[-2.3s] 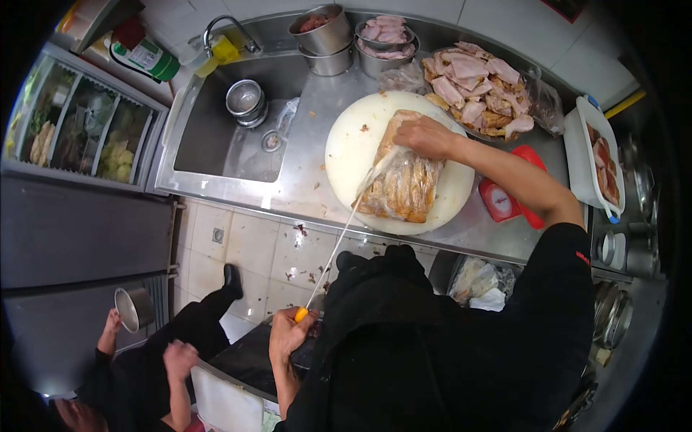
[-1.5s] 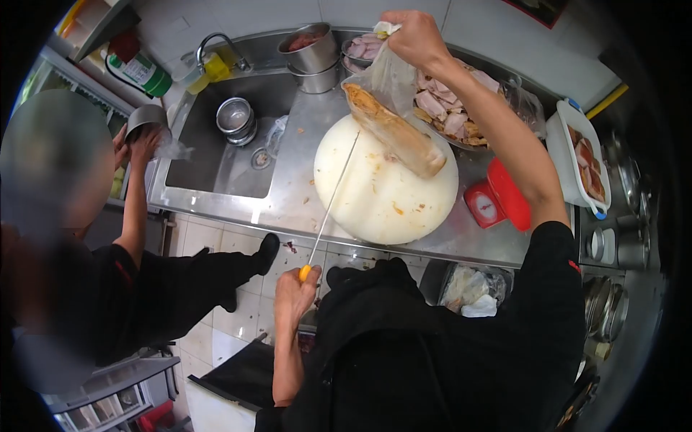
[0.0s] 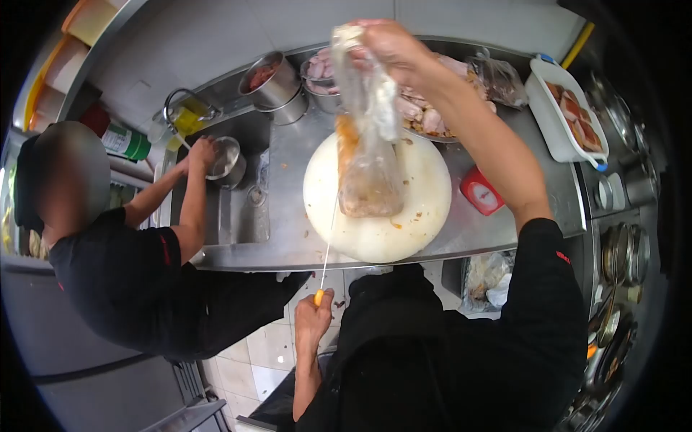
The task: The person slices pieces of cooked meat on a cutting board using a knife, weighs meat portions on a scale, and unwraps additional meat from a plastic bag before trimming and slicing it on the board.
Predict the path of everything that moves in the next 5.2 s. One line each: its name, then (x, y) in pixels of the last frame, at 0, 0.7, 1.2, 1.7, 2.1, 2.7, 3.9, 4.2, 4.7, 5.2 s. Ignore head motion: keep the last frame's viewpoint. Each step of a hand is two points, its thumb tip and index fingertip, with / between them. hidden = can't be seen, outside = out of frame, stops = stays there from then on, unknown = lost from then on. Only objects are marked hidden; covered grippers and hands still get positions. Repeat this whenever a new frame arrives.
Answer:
long knife with yellow handle: (329, 240) (316, 257) (319, 249) (352, 242) (352, 233) (344, 235) (317, 251) (316, 253) (312, 253) (315, 234)
slab of cooked meat with orange-brown skin: (368, 167) (368, 170) (360, 170) (397, 182) (413, 185) (391, 183) (389, 181) (380, 194) (369, 213) (368, 171)
clear plastic meat bag: (367, 119) (368, 173) (371, 186) (443, 204) (492, 225) (561, 271) hidden hidden hidden hidden
left hand: (331, 291)/(325, 309) (310, 316)/(303, 332) (312, 311)/(307, 325) (333, 293)/(322, 307) (329, 296)/(318, 311) (327, 297)/(323, 311) (320, 310)/(320, 322) (317, 311)/(316, 321) (314, 309)/(314, 319) (313, 281)/(319, 301)
right hand: (353, 51)/(336, 46) (375, 194)/(345, 165) (392, 208)/(385, 202) (477, 225)/(474, 214) (536, 249)/(537, 237) (601, 298)/(604, 287) (388, 191)/(413, 148) (365, 208)/(373, 157) (370, 241)/(349, 196) (354, 175)/(353, 154)

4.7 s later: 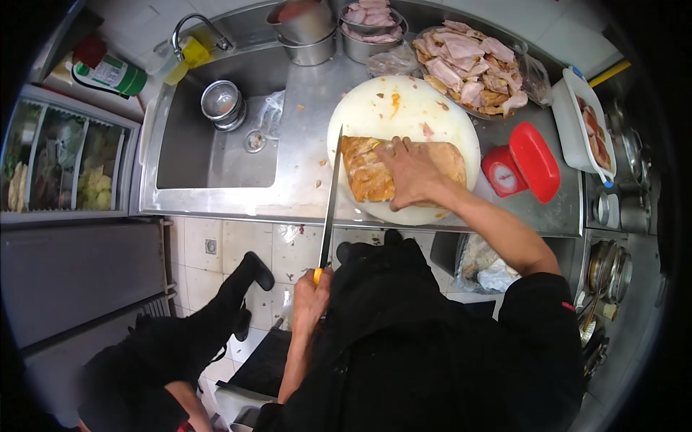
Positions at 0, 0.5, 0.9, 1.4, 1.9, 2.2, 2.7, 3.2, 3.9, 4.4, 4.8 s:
long knife with yellow handle: (330, 205) (339, 184) (349, 192) (372, 166) (378, 163) (383, 118) (371, 165) (376, 132) (367, 164) (362, 179) (362, 170)
slab of cooked meat with orange-brown skin: (402, 170) (409, 125) (416, 133) (420, 136) (421, 134) (421, 133) (416, 136) stops
left hand: (327, 269)/(323, 280) (333, 236)/(332, 260) (339, 246)/(341, 269) (367, 209)/(361, 238) (368, 228)/(361, 254) (379, 155)/(371, 182) (363, 222)/(356, 244) (373, 179)/(363, 204) (366, 210)/(354, 222) (356, 239)/(346, 245) (354, 232)/(345, 232)
right hand: (400, 200)/(382, 148) (395, 126)/(395, 105) (408, 131)/(407, 110) (413, 134)/(414, 116) (412, 130)/(413, 116) (411, 135)/(412, 120) (408, 131)/(405, 113) (404, 137)/(400, 116) (398, 140)/(408, 118) (396, 138)/(407, 116) (394, 133)/(407, 110)

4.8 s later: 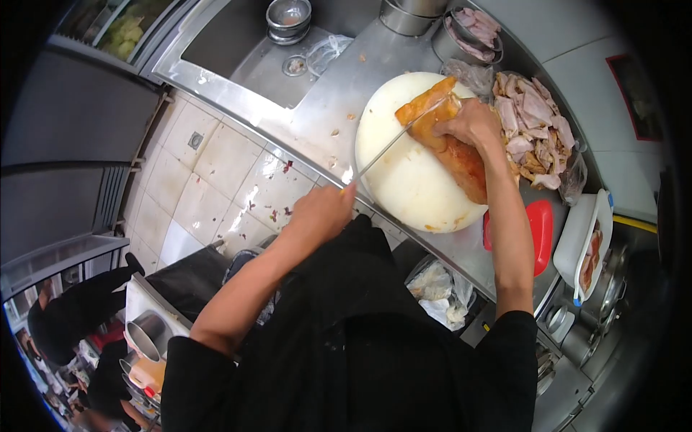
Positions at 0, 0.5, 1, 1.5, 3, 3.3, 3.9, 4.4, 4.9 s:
long knife with yellow handle: (389, 144) (378, 157) (350, 139) (349, 124) (331, 131) (350, 144) (330, 198) (334, 204) (394, 137)
slab of cooked meat with orange-brown skin: (454, 146) (456, 155) (458, 161) (458, 161) (458, 161) (458, 161) (453, 167) (445, 171) (458, 163)
meat end strip with orange-brown skin: (424, 99) (424, 99) (419, 101) (502, 87) (515, 142) (514, 140) (515, 149) stops
left hand: (348, 194)/(337, 189) (336, 204)/(315, 223) (308, 189)/(301, 224) (315, 166)/(306, 204) (309, 170)/(305, 205) (314, 184)/(304, 216) (276, 229)/(260, 261) (272, 234)/(252, 267) (345, 155)/(309, 170)
right hand: (440, 131)/(462, 121) (443, 136)/(449, 129) (410, 112)/(408, 91) (494, 106)/(495, 85) (513, 147)/(522, 138) (511, 148)/(524, 138) (467, 178)/(500, 174) (462, 185)/(496, 188) (451, 208)/(462, 213)

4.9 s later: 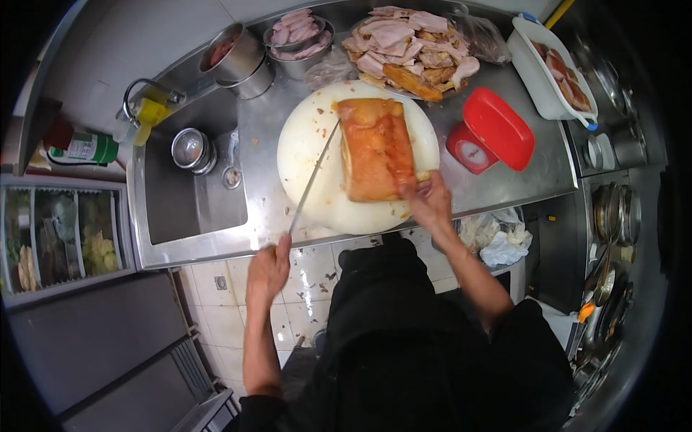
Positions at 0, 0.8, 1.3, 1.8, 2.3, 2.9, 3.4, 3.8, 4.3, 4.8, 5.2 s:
long knife with yellow handle: (309, 188) (293, 223) (305, 220) (305, 212) (288, 202) (294, 171) (294, 113) (309, 175) (309, 177) (308, 181) (297, 196)
slab of cooked meat with orange-brown skin: (376, 149) (337, 138) (362, 178) (344, 125) (348, 128) (346, 131) (349, 130) (342, 129) (342, 128) (346, 133) (348, 132)
left hand: (286, 236)/(280, 262) (292, 270)/(306, 291) (301, 270)/(313, 291) (304, 261)/(313, 282) (290, 253)/(305, 270) (297, 222)/(307, 248) (297, 156)/(307, 184) (313, 219)/(319, 242) (316, 226)/(314, 232) (317, 227)/(316, 242) (300, 248)/(311, 268)
right hand: (402, 188)/(416, 180) (369, 160)/(316, 131) (373, 211)/(345, 164) (342, 140)/(329, 104) (322, 140)/(321, 111) (319, 139)/(314, 112) (316, 142)/(313, 118) (315, 136)/(311, 110) (316, 140)/(310, 114) (315, 143)/(313, 118) (316, 146)/(316, 120)

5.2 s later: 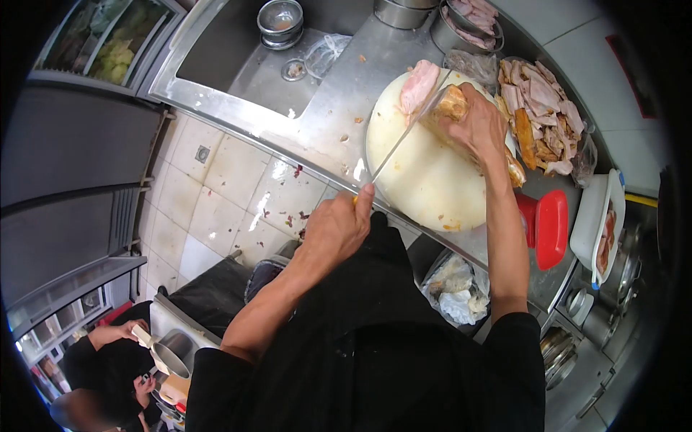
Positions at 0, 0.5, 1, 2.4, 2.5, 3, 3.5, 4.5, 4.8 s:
long knife with yellow handle: (400, 140) (375, 158) (343, 131) (373, 142) (369, 143) (346, 159) (337, 173) (424, 168) (433, 164)
slab of cooked meat with orange-brown skin: (467, 130) (453, 166) (450, 171) (445, 168) (445, 168) (439, 129) (434, 130) (432, 153) (432, 153)
thin pink meat slice: (418, 86) (418, 86) (432, 83) hidden hidden hidden hidden hidden hidden
left hand: (367, 188)/(351, 211) (340, 204)/(326, 228) (304, 190)/(304, 223) (346, 206)/(338, 241) (339, 208)/(331, 242) (317, 220)/(315, 250) (310, 238)/(311, 267) (388, 209)/(364, 231) (397, 205)/(370, 235)
right hand: (446, 117)/(462, 99) (422, 166)/(436, 139) (405, 106)/(441, 101) (450, 213)/(470, 159) (450, 211)/(472, 158) (426, 177)/(460, 158) (470, 157)/(412, 118) (502, 169)/(505, 168) (498, 166)/(501, 163)

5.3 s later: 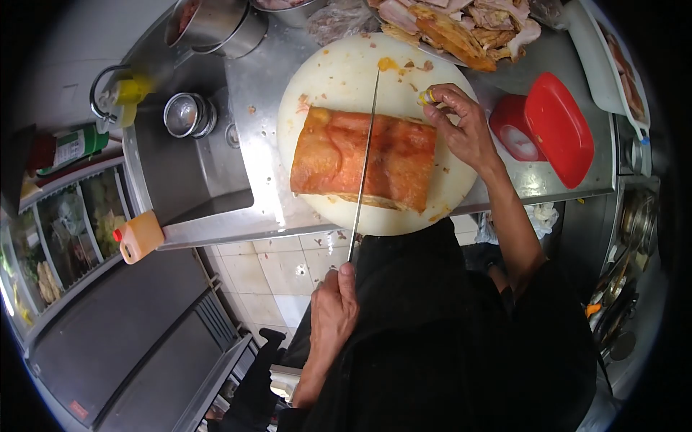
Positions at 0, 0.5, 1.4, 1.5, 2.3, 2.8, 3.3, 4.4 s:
long knife with yellow handle: (363, 178) (362, 175) (364, 176) (363, 175) (364, 183) (366, 180) (363, 198) (369, 208)
slab of cooked meat with orange-brown skin: (364, 158) (364, 158) (364, 158) (364, 158) (364, 158) (364, 158) (364, 158) (366, 184)
left hand: (344, 264)/(346, 287) (345, 261)/(346, 286) (348, 264)/(348, 289) (348, 265)/(348, 288) (351, 257)/(347, 287) (357, 239)/(352, 265) (357, 242)/(354, 269) (362, 253)/(357, 276)
right hand: (429, 108)/(429, 98) (428, 95)/(429, 86) (396, 78)/(395, 67) (386, 75)/(384, 64) (313, 99)/(306, 75) (320, 100)/(305, 82) (324, 119)/(305, 95) (384, 211)/(350, 141)

